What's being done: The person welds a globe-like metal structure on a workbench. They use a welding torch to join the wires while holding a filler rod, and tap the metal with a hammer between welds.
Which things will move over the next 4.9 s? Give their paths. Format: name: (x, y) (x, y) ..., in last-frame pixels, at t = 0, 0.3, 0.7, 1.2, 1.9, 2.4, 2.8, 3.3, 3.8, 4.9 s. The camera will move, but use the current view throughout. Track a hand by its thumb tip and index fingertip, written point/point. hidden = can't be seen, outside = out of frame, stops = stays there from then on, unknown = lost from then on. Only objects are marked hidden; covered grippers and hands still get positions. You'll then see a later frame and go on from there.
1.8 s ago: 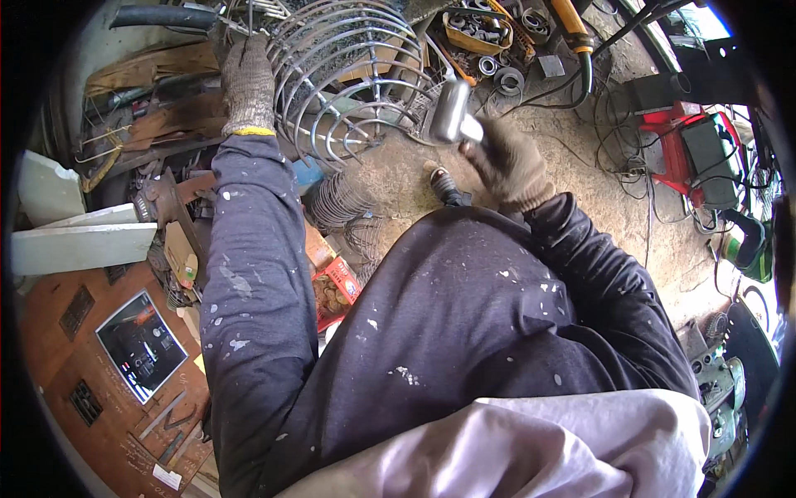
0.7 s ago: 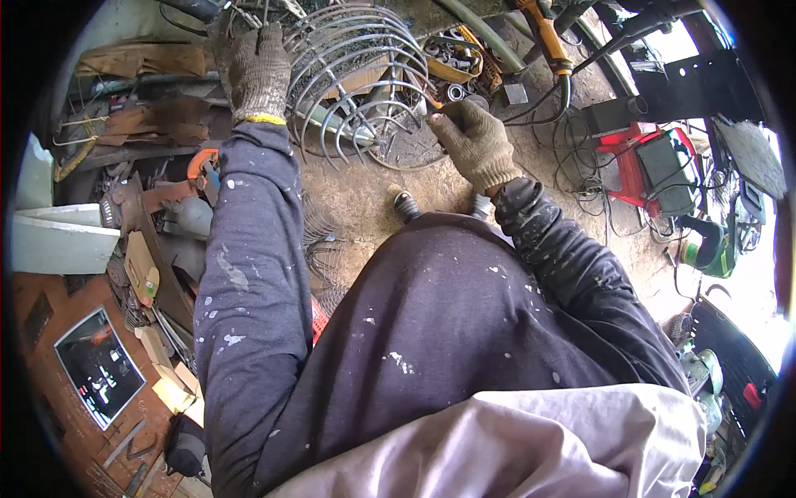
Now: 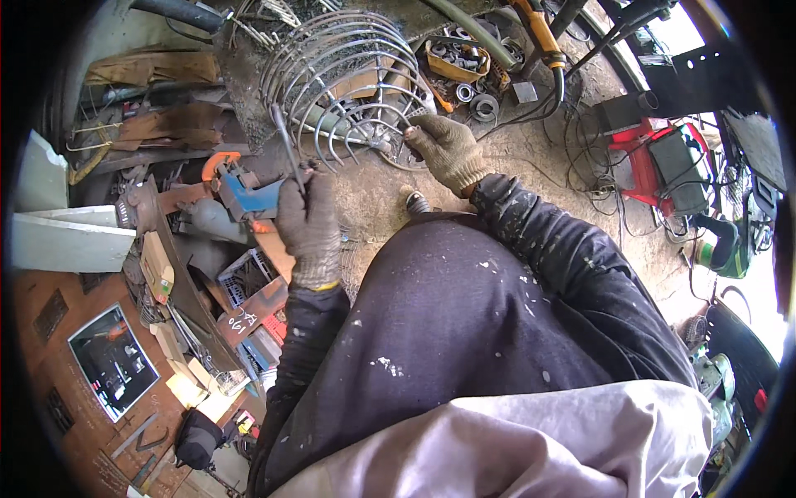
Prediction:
thin metal filler rod: (289, 149) (316, 146) (325, 144) (327, 138) (329, 137) (328, 139) (326, 138) (324, 138) (325, 136) (311, 135)
left hand: (320, 174)/(316, 176) (337, 173)/(329, 172) (346, 174)/(339, 167) (347, 167)/(335, 165) (344, 167)/(334, 166) (344, 171)/(334, 168) (346, 171)/(334, 164) (343, 169)/(333, 168) (344, 166)/(336, 173) (331, 167)/(328, 174)
right hand: (407, 135)/(407, 129) (408, 131)/(407, 129) (402, 125)/(391, 127) (416, 121)/(386, 117) (400, 124)/(379, 128) (396, 132)/(395, 119) (409, 137)/(419, 95) (409, 136)/(414, 92) (412, 131)/(414, 94) (406, 117)/(384, 114)

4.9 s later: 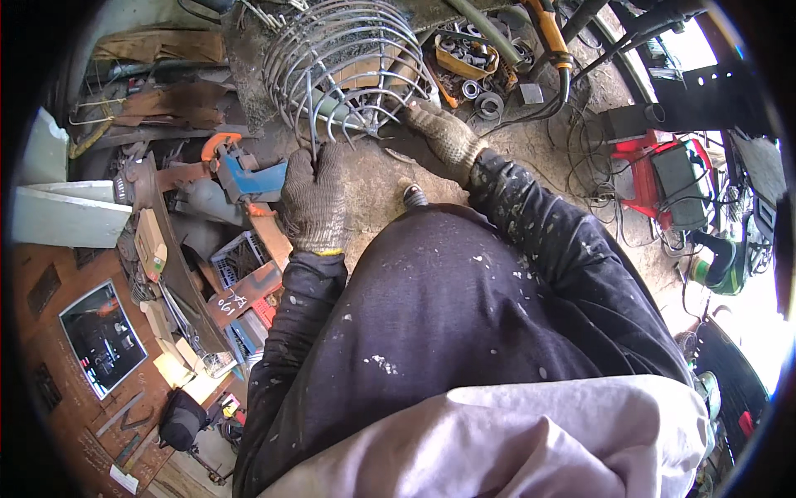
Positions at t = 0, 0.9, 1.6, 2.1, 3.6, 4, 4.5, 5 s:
thin metal filler rod: (311, 120) (308, 177) (349, 153) (353, 116) (360, 122) (352, 155) (363, 125) (371, 123)
left hand: (329, 152)/(325, 160) (324, 194)/(320, 176) (362, 210)/(346, 177) (361, 168)/(346, 141) (382, 170)/(357, 139) (376, 178)/(357, 149) (386, 172)/(366, 142) (390, 165)/(370, 131)
right hand: (408, 108)/(386, 103) (488, 178)/(478, 179) (479, 177)/(471, 175) (467, 189)/(457, 181) (672, 57)/(660, 47) (662, 17)/(681, 34) (640, 2)/(663, 21) unknown

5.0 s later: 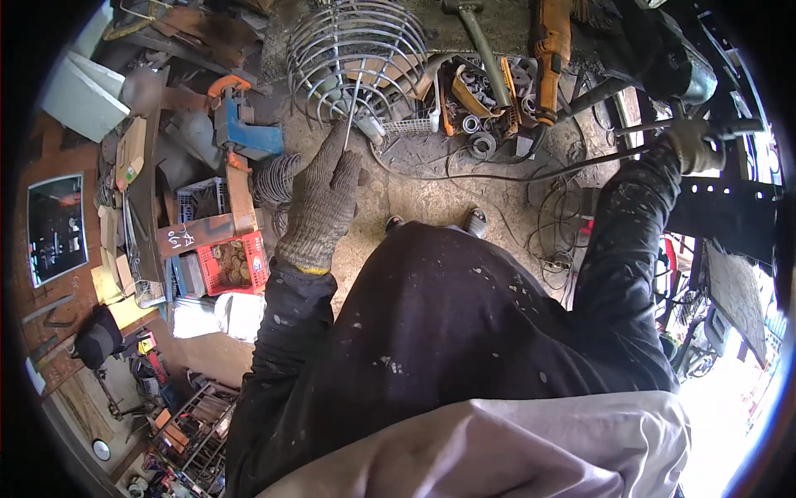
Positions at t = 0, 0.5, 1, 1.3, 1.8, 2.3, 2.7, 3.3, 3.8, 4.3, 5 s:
welding torch (electrode holder with cable): (711, 131) (710, 196) (669, 195) (612, 184) (552, 176) (538, 167) (533, 165) (533, 165) (555, 169) (535, 170) (528, 168)
left hand: (353, 155)/(349, 122) (354, 155)/(348, 121) (357, 156)/(344, 120) (352, 155)/(344, 119) (354, 156)/(344, 128) (353, 159)/(343, 131) (352, 160)/(343, 131) (340, 169)/(335, 138) (350, 159)/(346, 128) (355, 161)/(344, 135) (335, 182)/(331, 170)
right hand: (704, 121)/(715, 147) (695, 196)/(700, 181) (657, 199)/(656, 168) (581, 198)/(607, 161) (529, 198)/(539, 174) (534, 188)/(535, 163) (532, 182)/(531, 160) (514, 189)/(528, 160) (520, 196)/(546, 163) (514, 197)/(534, 163) (520, 191)/(523, 166)

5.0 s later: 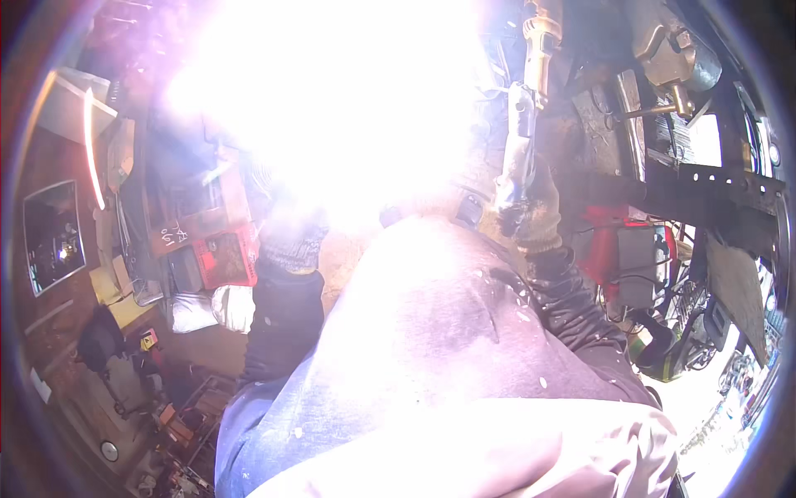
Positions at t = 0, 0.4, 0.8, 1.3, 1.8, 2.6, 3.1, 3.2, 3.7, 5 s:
globe-like wire cage: (335, 52) (335, 52) (335, 52) (335, 52) (335, 52) (335, 52) (335, 52) (335, 52) hidden (321, 60)
welding torch (electrode holder with cable): (517, 154) (514, 154) (547, 165) (519, 159) (513, 157) (538, 165) (511, 161) (511, 161) (506, 157) (501, 126)
left hand: (318, 172)/(313, 159) (314, 173)/(320, 153) (328, 151)/(326, 122) (337, 147)/(325, 117) (319, 167)/(322, 154) (328, 156)/(325, 120) (336, 151)/(325, 118) (336, 149)/(322, 122) (317, 170)/(319, 159) (339, 149)/(325, 111)
right hand: (510, 178)/(514, 152) (504, 180)/(512, 148) (514, 186)/(541, 154) (498, 185)/(523, 150) (490, 185)/(518, 148) (514, 180)/(533, 152) (488, 188)/(520, 150) (487, 188)/(518, 150) (487, 185)/(513, 148) (502, 157)/(506, 124)

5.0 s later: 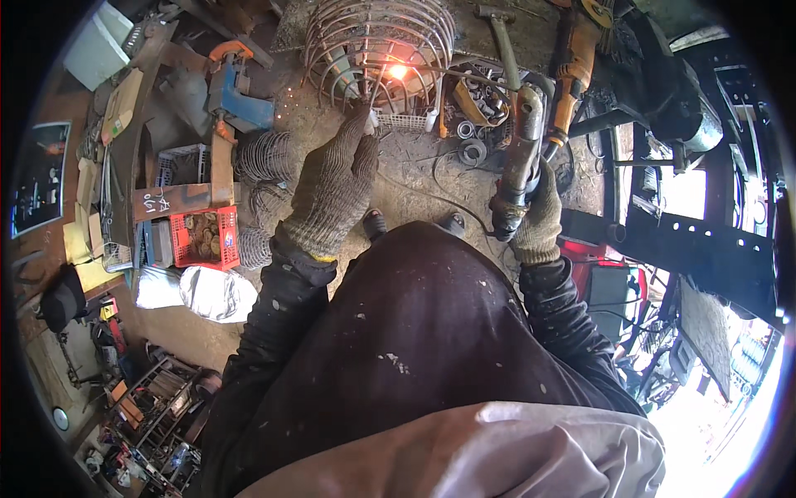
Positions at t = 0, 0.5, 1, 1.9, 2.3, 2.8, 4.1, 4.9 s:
thin metal filler rod: (374, 95) (375, 94) (375, 93) (378, 91) hidden hidden (357, 98) (356, 116)
welding torch (electrode holder with cable): (521, 154) (516, 155) (540, 157) (515, 157) (514, 154) (512, 154) (703, 273) (702, 165)
left hand: (373, 143)/(368, 102) (361, 155)/(362, 132) (367, 149)/(367, 117) (374, 144)/(368, 110) (369, 153)/(366, 118) (368, 154)/(367, 121) (354, 139)/(350, 102) (347, 172)/(345, 138)
right hand: (515, 183)/(526, 154) (500, 186)/(514, 158) (512, 182)/(526, 153) (501, 181)/(519, 156) (494, 188)/(518, 153) (510, 177)/(520, 149) (709, 273)/(714, 267) (684, 138)/(699, 155)

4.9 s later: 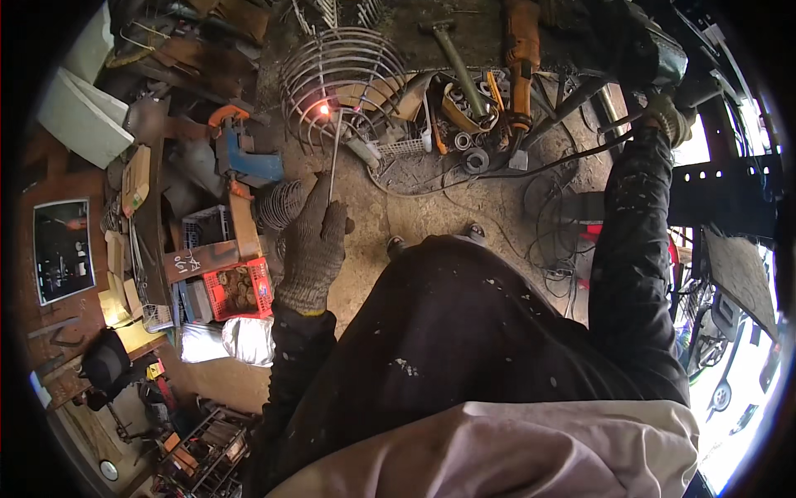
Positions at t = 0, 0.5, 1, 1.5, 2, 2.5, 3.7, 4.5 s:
thin metal filler rod: (335, 156) (329, 175) (323, 183) (336, 182) (341, 186) (347, 184) (334, 170) (334, 154)
welding torch (electrode holder with cable): (682, 100) (669, 100) (665, 105) stops
left hand: (337, 205)/(331, 176) (329, 225)/(322, 194) (326, 234)/(316, 204) (333, 233)/(328, 202) (337, 236)/(331, 204) (342, 236)/(336, 204) (332, 219)/(326, 192) (332, 195)/(330, 168)
right hand: (654, 79)/(676, 90) (647, 85)/(673, 99) (643, 85)/(669, 91) (639, 89)/(666, 94) (637, 90)/(680, 118) (636, 93)/(678, 124) (634, 90)/(659, 112) (635, 89)/(655, 108)

